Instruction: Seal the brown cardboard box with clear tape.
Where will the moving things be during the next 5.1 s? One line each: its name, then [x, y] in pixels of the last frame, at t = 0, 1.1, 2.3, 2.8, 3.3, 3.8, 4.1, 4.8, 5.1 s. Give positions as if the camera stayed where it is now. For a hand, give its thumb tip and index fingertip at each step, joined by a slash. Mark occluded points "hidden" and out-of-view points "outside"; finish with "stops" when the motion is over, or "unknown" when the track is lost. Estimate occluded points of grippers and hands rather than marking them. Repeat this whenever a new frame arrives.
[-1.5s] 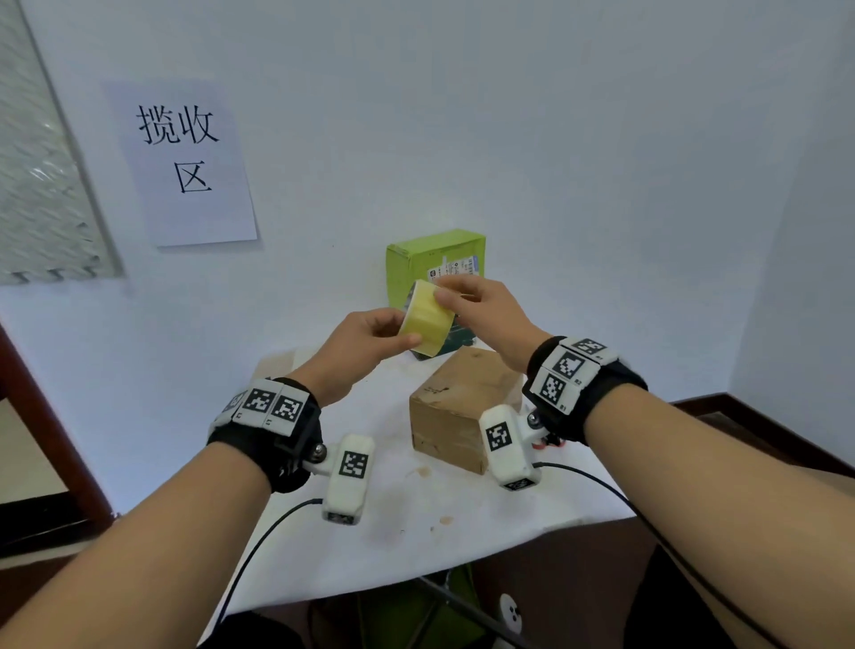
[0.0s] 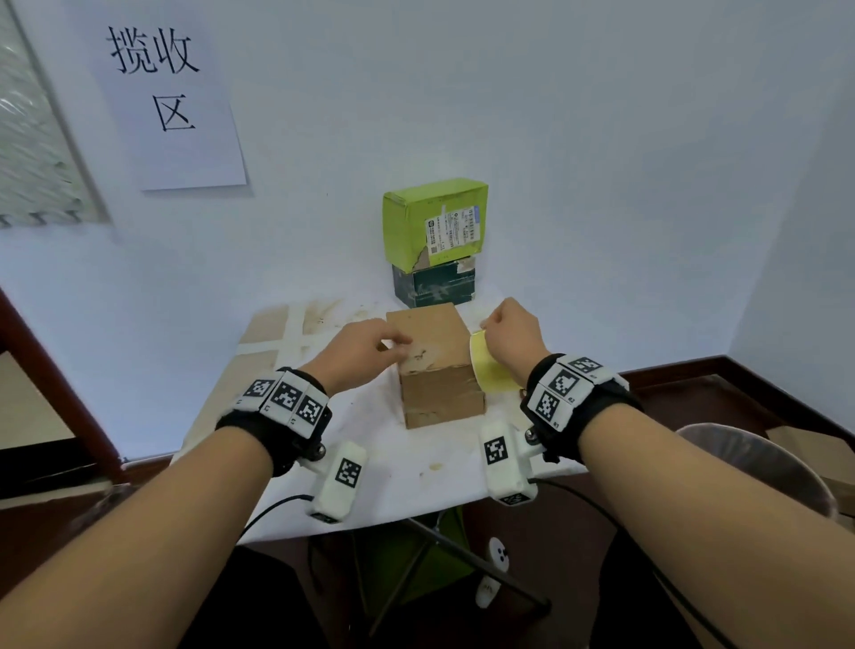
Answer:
yellowish roll of clear tape: [492, 363] [485, 357] [508, 349] [481, 317] [476, 320] [472, 335] [481, 350] [475, 396] [475, 413]
left hand: [408, 349]/[410, 343] [447, 369]/[446, 348] [419, 341]/[424, 336] [472, 272]/[479, 263] [457, 279]/[453, 281] [445, 291]/[448, 297] [450, 306]/[450, 311] [436, 318]/[433, 322] [426, 319]/[424, 321]
right hand: [498, 321]/[491, 320] [496, 325]/[491, 316] [510, 301]/[505, 305] [471, 259]/[468, 266] [447, 263]/[478, 261] [457, 293]/[456, 321] [444, 302]/[469, 328] [443, 354]/[459, 372] [445, 367]/[463, 379]

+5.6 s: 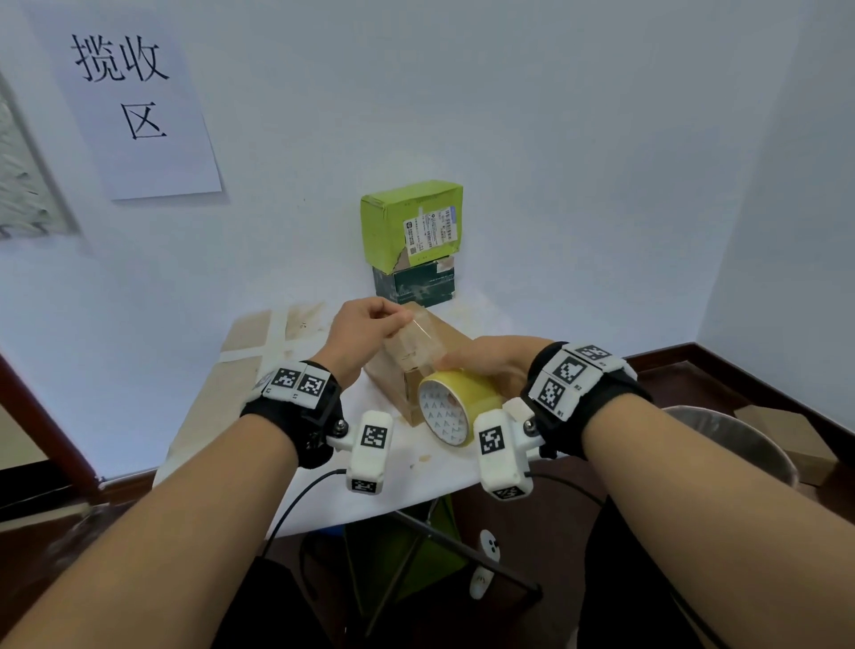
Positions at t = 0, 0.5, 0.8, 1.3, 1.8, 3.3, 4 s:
yellowish roll of clear tape: [458, 407] [456, 402] [448, 400] stops
left hand: [409, 313]/[409, 315] [400, 316]/[399, 320] [397, 321]/[394, 327] [393, 322]/[391, 329] [395, 325]/[395, 330] [398, 331]/[395, 333] [398, 333]/[391, 335]
right hand: [435, 371]/[447, 375] [426, 359]/[439, 372] [428, 347]/[440, 364] [435, 345]/[440, 346] [433, 339]/[439, 340] stops

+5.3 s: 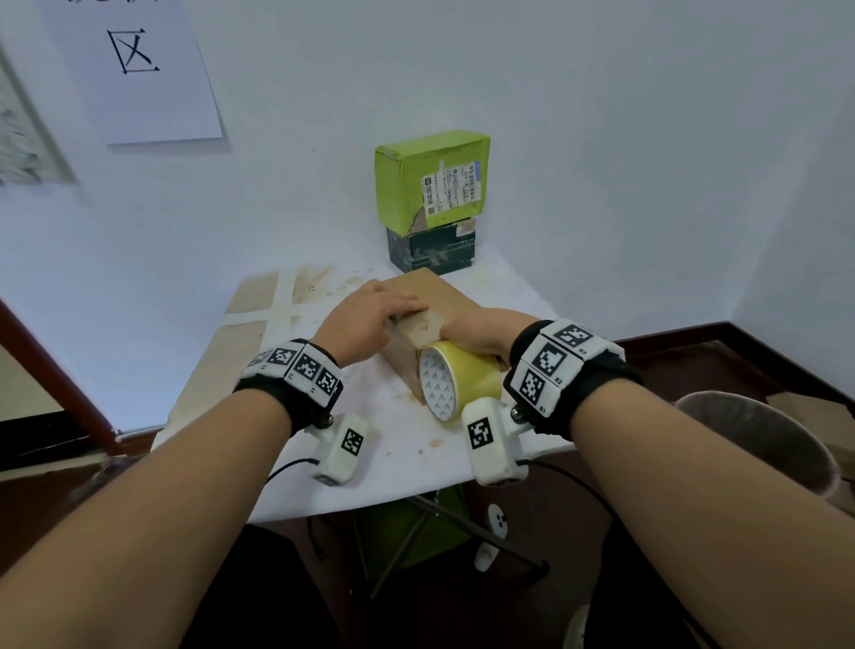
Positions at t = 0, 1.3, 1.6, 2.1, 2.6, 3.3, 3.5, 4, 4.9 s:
yellowish roll of clear tape: [458, 380] [456, 384] [455, 384] [455, 383] [458, 380] [466, 398] [474, 426] [468, 422] [460, 403]
left hand: [369, 321]/[421, 300] [366, 351]/[430, 322] [366, 348]/[432, 321] [358, 340]/[418, 308] [371, 327]/[418, 307] [382, 340]/[420, 315] [377, 340]/[420, 317] [438, 317]/[426, 334] [448, 339]/[416, 339]
right hand: [452, 327]/[445, 310] [429, 336]/[425, 324] [426, 335]/[424, 327] [445, 326]/[433, 312] [442, 325]/[437, 312] [445, 336]/[452, 343] [449, 351]/[462, 372] [442, 359]/[462, 379] [537, 346]/[556, 357]

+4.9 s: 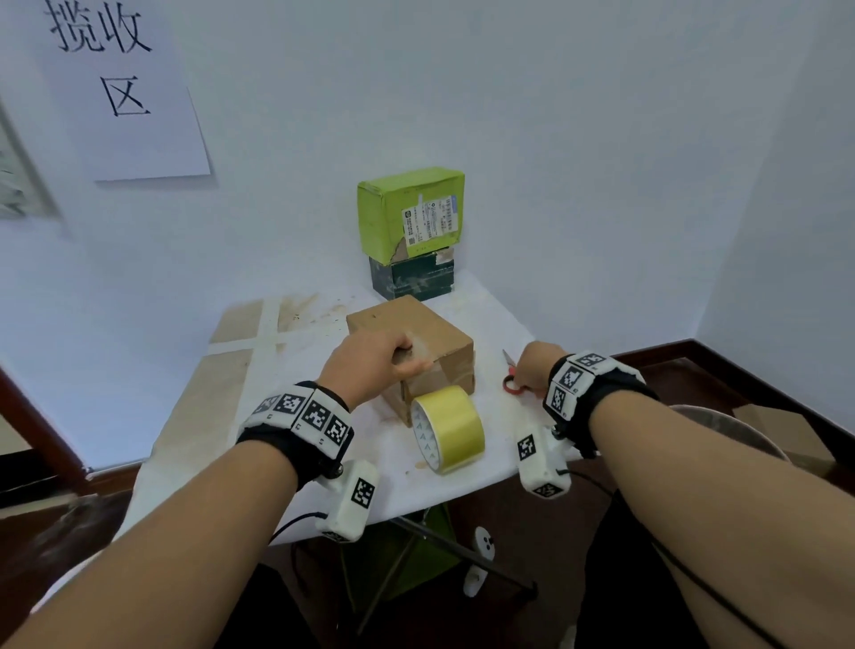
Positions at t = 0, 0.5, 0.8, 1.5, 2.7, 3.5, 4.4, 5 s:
brown cardboard box: [413, 355] [414, 352] [418, 353] [438, 343] stops
yellowish roll of clear tape: [448, 428] [448, 428] [448, 428] [448, 428] [411, 400] [414, 407] stops
red-handled scissors: [513, 376] [515, 377] [514, 370] [439, 326] [427, 334] stops
left hand: [430, 361]/[401, 361] [428, 366]/[403, 360] [426, 369]/[407, 354] [424, 359]/[424, 327] [418, 368]/[420, 374] [416, 370]/[419, 379] [418, 375]/[420, 382] [421, 369]/[422, 381]
right hand: [514, 365]/[532, 375] [508, 375]/[530, 372] [512, 369]/[529, 371] [441, 339]/[434, 321] [431, 352]/[429, 330] stops

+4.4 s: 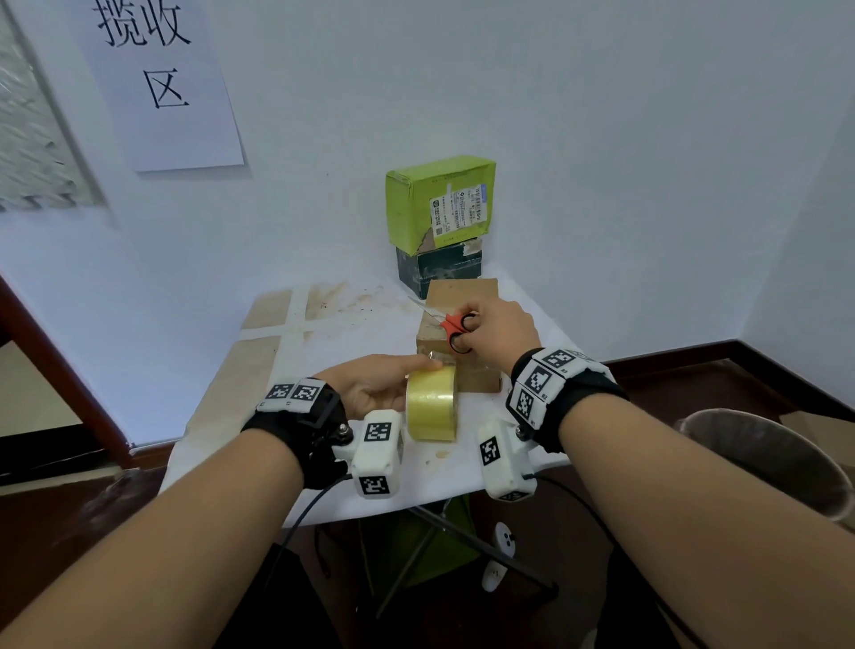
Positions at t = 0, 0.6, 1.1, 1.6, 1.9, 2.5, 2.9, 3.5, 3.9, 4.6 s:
red-handled scissors: [453, 325] [452, 326] [478, 333] [496, 364] [484, 363] [481, 364] [474, 364] [472, 366] [498, 314] [523, 363]
right hand: [453, 341]/[453, 319] [455, 339]/[455, 318] [464, 341]/[491, 354] [489, 375]/[508, 377] [476, 377]/[496, 381] [477, 391]/[484, 383] [467, 380]/[476, 376] [474, 379]/[476, 386] [490, 323]/[496, 334] [518, 370]/[541, 369]

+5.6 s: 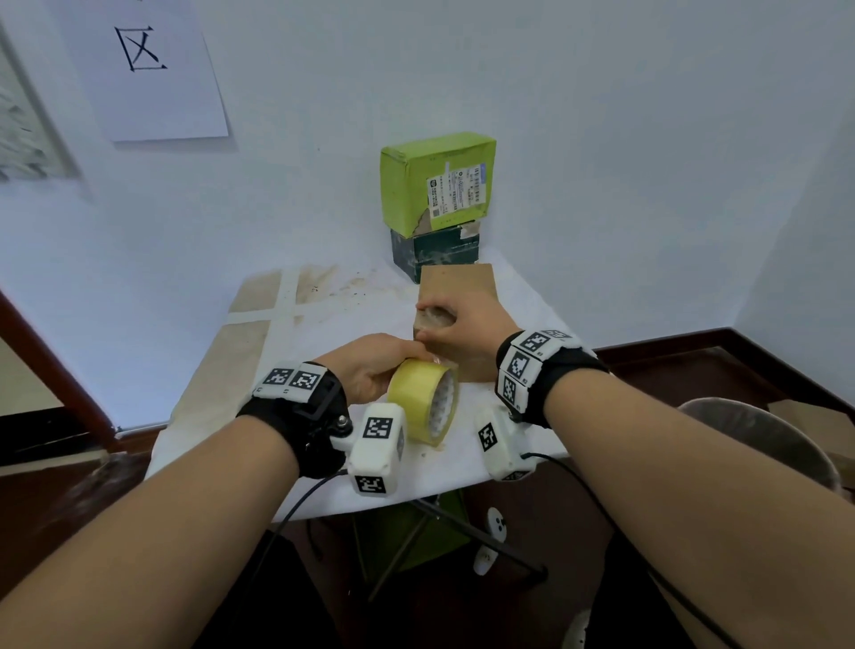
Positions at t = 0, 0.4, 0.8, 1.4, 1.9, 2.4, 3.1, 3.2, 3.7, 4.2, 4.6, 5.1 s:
brown cardboard box: [458, 321] [457, 323] [458, 323] [457, 323] [458, 322] [459, 322] [452, 274] [452, 267] [473, 273] [455, 253] [457, 280] [455, 291]
yellowish roll of clear tape: [423, 400] [386, 387] [343, 356] [355, 364] [351, 362] [351, 362] [351, 362] [351, 362] [351, 362] [351, 362] [351, 362] hidden
left hand: [437, 363]/[438, 362] [397, 343]/[396, 345] [351, 325]/[364, 333] [348, 344]/[366, 357] [375, 345]/[379, 318] [434, 293]/[426, 314] [398, 293]/[417, 290] [405, 294]/[425, 293] [433, 227]/[446, 215] [411, 241]/[418, 232] [420, 249]/[419, 238] [492, 285]/[460, 241]
right hand: [417, 332]/[418, 304] [423, 336]/[419, 305] [452, 351]/[422, 305] [448, 346]/[419, 305] [448, 340]/[419, 303] [485, 298]/[500, 296] [489, 249]/[470, 282] [488, 238]/[459, 280] [521, 225]/[484, 268] [499, 236]/[487, 254] [494, 262]/[493, 269] [502, 270]/[493, 280]

